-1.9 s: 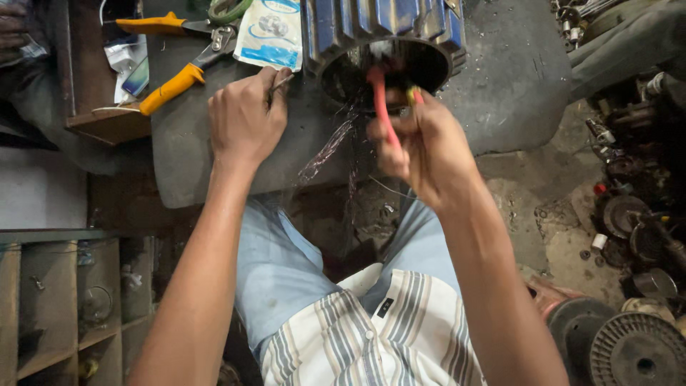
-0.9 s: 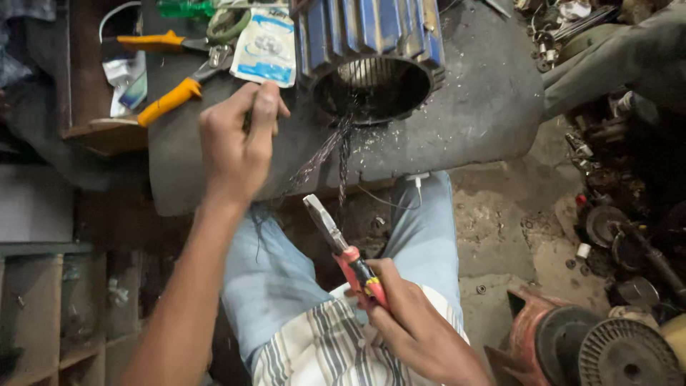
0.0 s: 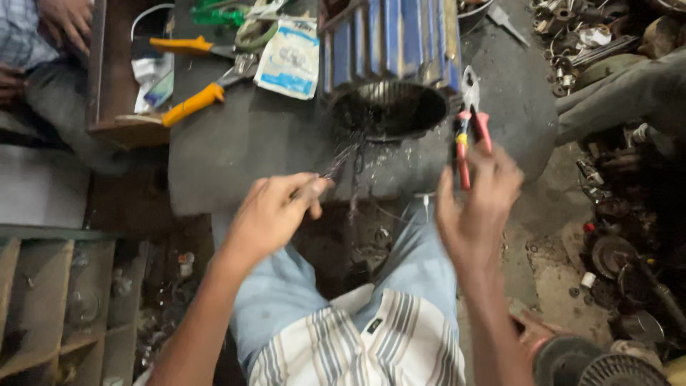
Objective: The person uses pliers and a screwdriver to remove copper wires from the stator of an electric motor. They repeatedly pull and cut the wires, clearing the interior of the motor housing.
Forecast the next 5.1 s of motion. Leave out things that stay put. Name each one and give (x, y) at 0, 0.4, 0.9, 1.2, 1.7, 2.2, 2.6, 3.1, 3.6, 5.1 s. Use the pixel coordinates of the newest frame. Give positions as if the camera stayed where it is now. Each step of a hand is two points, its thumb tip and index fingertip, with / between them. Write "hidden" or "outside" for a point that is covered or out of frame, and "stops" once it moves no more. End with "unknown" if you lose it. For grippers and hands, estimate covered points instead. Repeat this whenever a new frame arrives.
red-handled pliers: (471, 123) (488, 129) (488, 129) (488, 129) (488, 129) (488, 129) (488, 129) (488, 129) (468, 126) (398, 152)
small yellow-handled screwdriver: (303, 192) (343, 171) (391, 146) (419, 136) (399, 135) (396, 135) (396, 148) (403, 153) hidden outside
left hand: (317, 185)/(320, 187) (369, 237)/(368, 173) (372, 184)/(355, 140) (376, 185)/(359, 140) (380, 150)/(363, 116) (384, 142)/(372, 119) (390, 144)/(371, 121) (389, 147)/(375, 125) (309, 108)/(321, 118) outside
right hand: (447, 175)/(468, 154) (338, 275)/(344, 244) (399, 152)/(402, 148) (431, 137)/(413, 152) (412, 142)/(405, 156) (415, 140)/(397, 154) (413, 154)/(401, 156) (419, 157)/(404, 169) (439, 165)/(479, 138) (435, 164)/(418, 168)

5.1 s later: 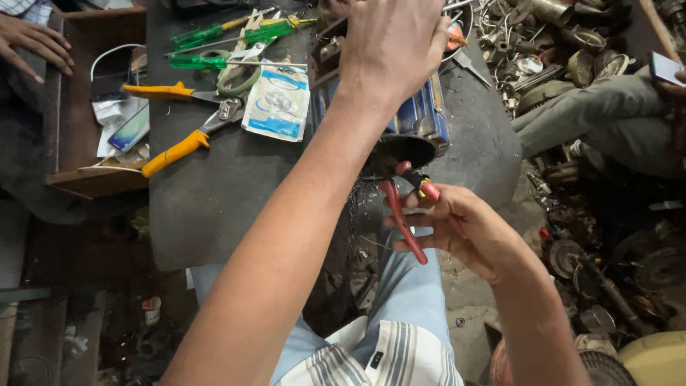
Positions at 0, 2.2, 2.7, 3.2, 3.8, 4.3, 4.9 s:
red-handled pliers: (405, 195) (436, 194) (437, 226) (416, 271) (414, 211) (447, 273) (442, 282)
small yellow-handled screwdriver: (454, 6) hidden hidden hidden (319, 211) (336, 213) (355, 197)
right hand: (434, 200)/(420, 204) (440, 198)/(397, 182) (422, 238)/(406, 234) (419, 312)/(399, 268) (412, 231)/(399, 227) (458, 304)/(431, 265) (454, 308)/(435, 278)

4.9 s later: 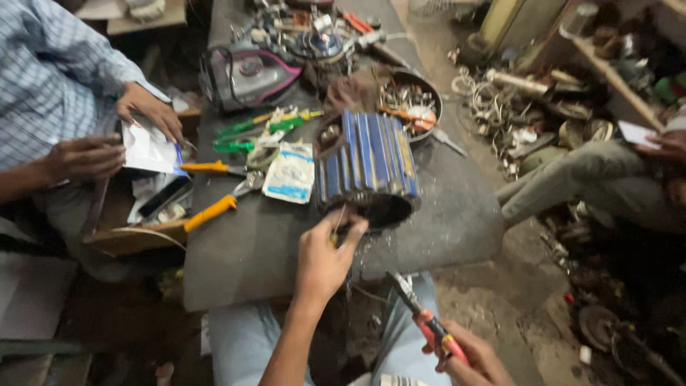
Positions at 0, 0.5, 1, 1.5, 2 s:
red-handled pliers: (426, 318) (428, 312) (440, 237) (427, 206) (427, 206)
small yellow-handled screwdriver: (336, 232) (303, 285) (290, 315) (331, 301) (371, 286)
bundle of copper wire strands: (344, 245) (344, 246) (324, 259) (329, 256) hidden
left hand: (367, 223)/(356, 214) (334, 279)/(336, 265) (299, 310)/(300, 287) (272, 350)/(278, 320) (395, 273)/(374, 224)
right hand: (445, 352)/(427, 322) (448, 351)/(434, 321) (445, 265)/(448, 254) (363, 318)/(349, 307) (383, 299)/(376, 290)

